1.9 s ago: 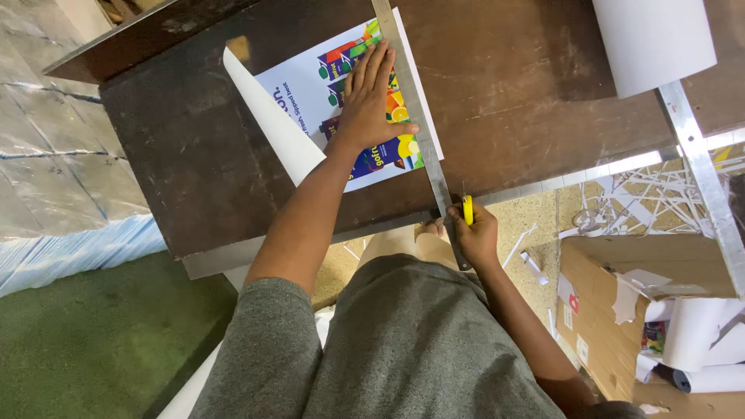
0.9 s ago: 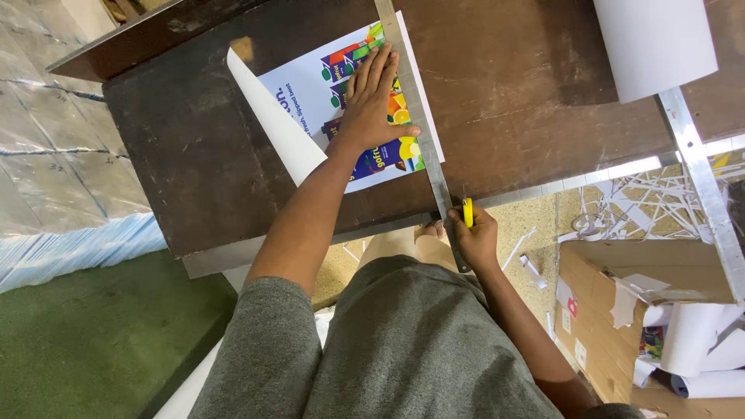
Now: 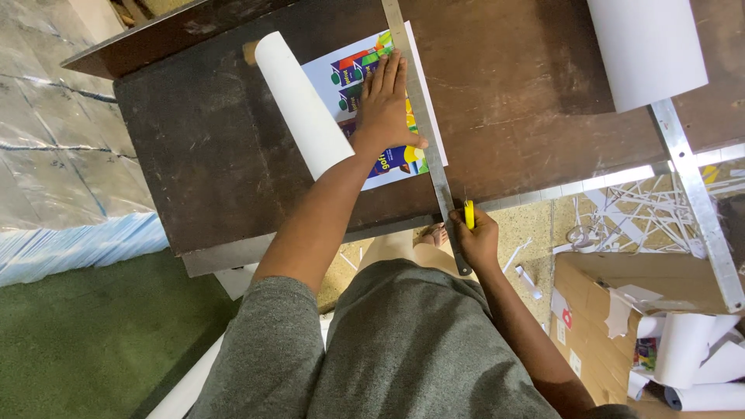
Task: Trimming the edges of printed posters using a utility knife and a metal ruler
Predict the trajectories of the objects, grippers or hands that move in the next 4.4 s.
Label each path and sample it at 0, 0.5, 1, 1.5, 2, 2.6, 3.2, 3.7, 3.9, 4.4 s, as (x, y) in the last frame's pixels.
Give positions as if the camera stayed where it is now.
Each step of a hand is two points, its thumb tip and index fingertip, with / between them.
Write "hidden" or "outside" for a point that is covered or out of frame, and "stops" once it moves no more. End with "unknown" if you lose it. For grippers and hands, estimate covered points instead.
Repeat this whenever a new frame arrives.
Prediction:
yellow utility knife: (469, 214) (468, 84) (420, 36) (419, 62) (450, 178) (457, 179) (509, 256) (458, 232) (488, 229) (462, 184)
shorter metal ruler: (426, 133) (428, 118) (432, 120) (426, 120) (429, 117) (430, 121) (433, 124) (427, 123) (451, 116) (478, 117)
curled juice poster: (347, 114) (353, 108) (352, 110) (345, 113) (347, 107) (357, 100) (354, 101) (356, 121) (350, 125) (311, 136)
thin white paper strip: hidden hidden hidden hidden (428, 92) (423, 103) (479, 271) hidden hidden hidden
left hand: (427, 148)/(403, 58) (431, 150)/(405, 59) (431, 149)/(406, 66) (426, 138)/(403, 64) (426, 146)/(401, 56) (430, 144)/(404, 63) (431, 143)/(403, 64) (383, 163)/(358, 136) (353, 172)/(338, 156) (361, 217)/(353, 218)
right hand: (454, 215)/(455, 221) (463, 105)/(468, 94) (422, 48)/(424, 29) (422, 73)/(412, 51) (454, 190)/(446, 164) (459, 192)/(450, 165) (526, 277)/(515, 248) (451, 242)/(465, 231) (483, 235)/(494, 230) (426, 195)/(457, 185)

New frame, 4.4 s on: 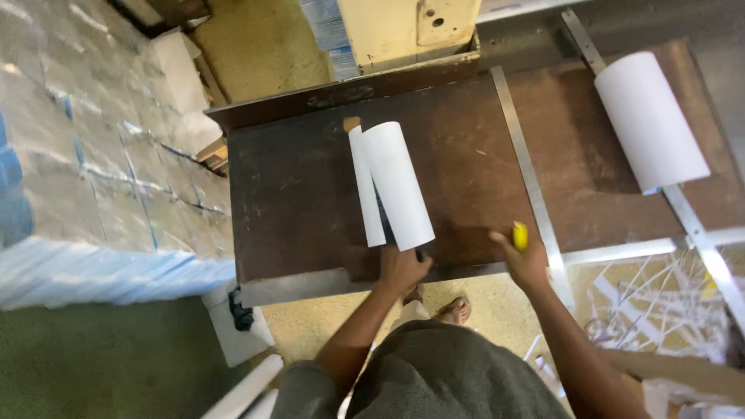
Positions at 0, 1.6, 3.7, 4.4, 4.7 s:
yellow utility knife: (519, 236) hidden outside outside outside
shorter metal ruler: (531, 183) (531, 183) (531, 183) (595, 191) (630, 187)
left hand: (427, 259)/(419, 259) (645, 190)/(606, 165) (627, 311)/(628, 294) (588, 297)/(591, 305) (659, 294)/(658, 294)
right hand: (489, 242)/(512, 239) outside outside outside outside

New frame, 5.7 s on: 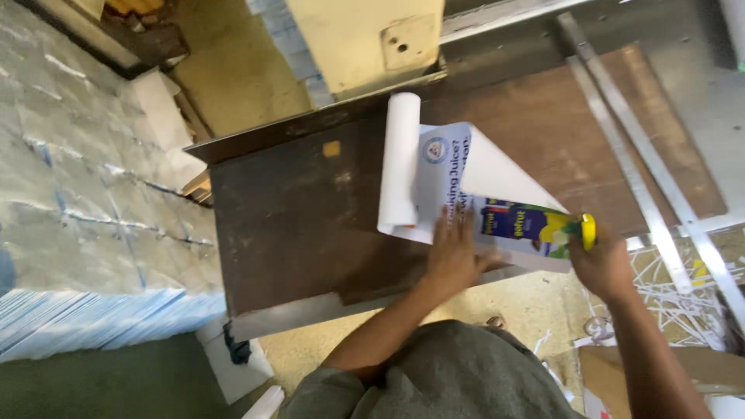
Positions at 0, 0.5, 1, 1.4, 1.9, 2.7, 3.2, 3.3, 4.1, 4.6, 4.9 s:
yellow utility knife: (588, 230) (614, 195) (650, 183) (724, 263) (738, 342) (646, 316) (639, 299) (666, 278) (682, 262) (447, 288) (432, 285)
shorter metal ruler: (629, 172) (629, 172) (629, 172) (629, 172) (629, 172) (629, 172) (629, 172) (629, 172) (650, 146) (422, 205) (414, 198)
long metal ruler with holes: (658, 165) (658, 165) (658, 165) (687, 195) (671, 174) (614, 207) (605, 224) (595, 219) stops
rolled sheet of juice posters: (466, 192) (449, 183) (505, 156) (534, 139) (541, 135) (535, 132) (547, 132) (558, 132) (457, 169) (424, 159) (416, 152)
left hand: (502, 252)/(470, 207) (420, 230)/(391, 192) (530, 225)/(521, 187) (568, 195)/(556, 159) (595, 185)/(577, 142) (561, 166)/(562, 135) (553, 163)/(551, 129) (547, 158)/(542, 128) (389, 168)/(383, 150) (402, 180)/(392, 127) (403, 173)/(399, 137)
right hand: (577, 238)/(583, 232) (594, 205)/(602, 206) (628, 193)/(653, 185) (709, 266)/(726, 271) (717, 343)/(741, 349) (638, 317)/(651, 325) (624, 297)/(640, 297) (648, 280)/(667, 277) (668, 255)/(678, 272) (444, 286)/(453, 293) (429, 287)/(438, 291)

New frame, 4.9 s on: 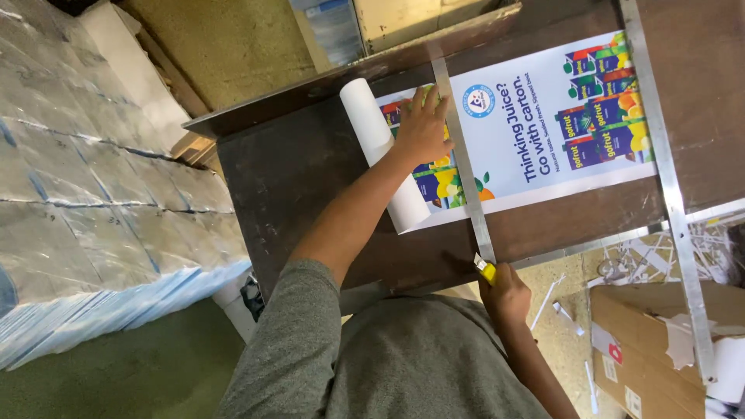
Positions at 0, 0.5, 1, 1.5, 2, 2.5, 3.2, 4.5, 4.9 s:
yellow utility knife: (487, 270) (483, 270) (509, 269) stops
left hand: (451, 144)/(446, 99) (461, 160)/(448, 95) stops

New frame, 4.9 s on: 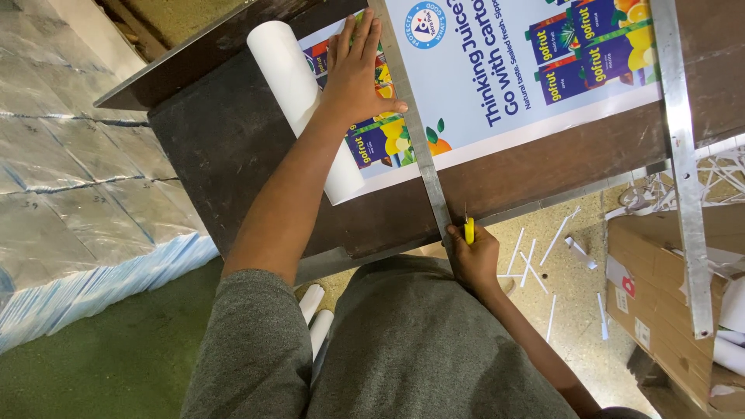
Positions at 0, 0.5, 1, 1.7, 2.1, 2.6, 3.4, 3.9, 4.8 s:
yellow utility knife: (469, 229) (469, 229) (470, 230) (469, 229) (468, 229) (503, 207) outside (409, 18) (456, 207)
shorter metal ruler: (417, 137) (417, 137) (418, 137) (417, 135) (417, 135) (416, 131) (431, 128) (408, 133) (422, 142)
rolled sheet of juice posters: (458, 84) (457, 83) (457, 83) (459, 84) (463, 81) (468, 70) (470, 58) (445, 60) (353, 103)
left hand: (409, 103)/(378, 20) (409, 104)/(379, 21) (409, 104)/(378, 21) (408, 101)/(378, 20) (408, 103)/(383, 33) (410, 129)/(380, 33) (407, 56)/(394, 21) (389, 87)/(372, 34) (413, 122)/(381, 31)
right hand: (452, 229)/(462, 247) (452, 229)/(462, 247) (451, 229)/(463, 248) (449, 228)/(463, 246) (449, 227)/(465, 247) (485, 211)/(501, 212) (414, 13)/outside (414, 33)/(408, 7) (459, 218)/(454, 192)

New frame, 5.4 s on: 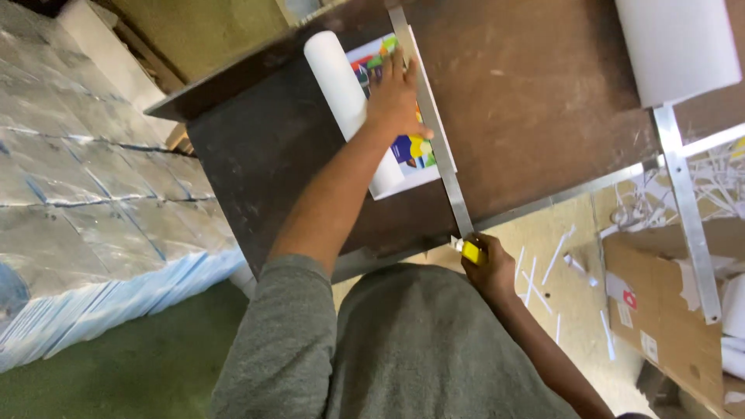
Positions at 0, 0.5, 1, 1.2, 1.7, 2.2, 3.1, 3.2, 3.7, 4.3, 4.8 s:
yellow utility knife: (469, 250) (481, 244) (485, 236) (481, 235) (480, 233) (479, 233) (433, 39) (426, 32) (420, 39) (449, 134) (471, 200)
thin white paper strip: hidden hidden hidden hidden hidden hidden hidden hidden hidden (426, 84) (435, 99)
right hand: (464, 259)/(477, 237) (461, 246)/(471, 248) (468, 239)/(471, 245) (466, 239)/(469, 242) (464, 235)/(466, 238) (463, 236)/(468, 240) (440, 54)/(438, 27) (434, 46)/(428, 21) (425, 52)/(422, 34) (457, 149)/(447, 125) (475, 210)/(470, 191)

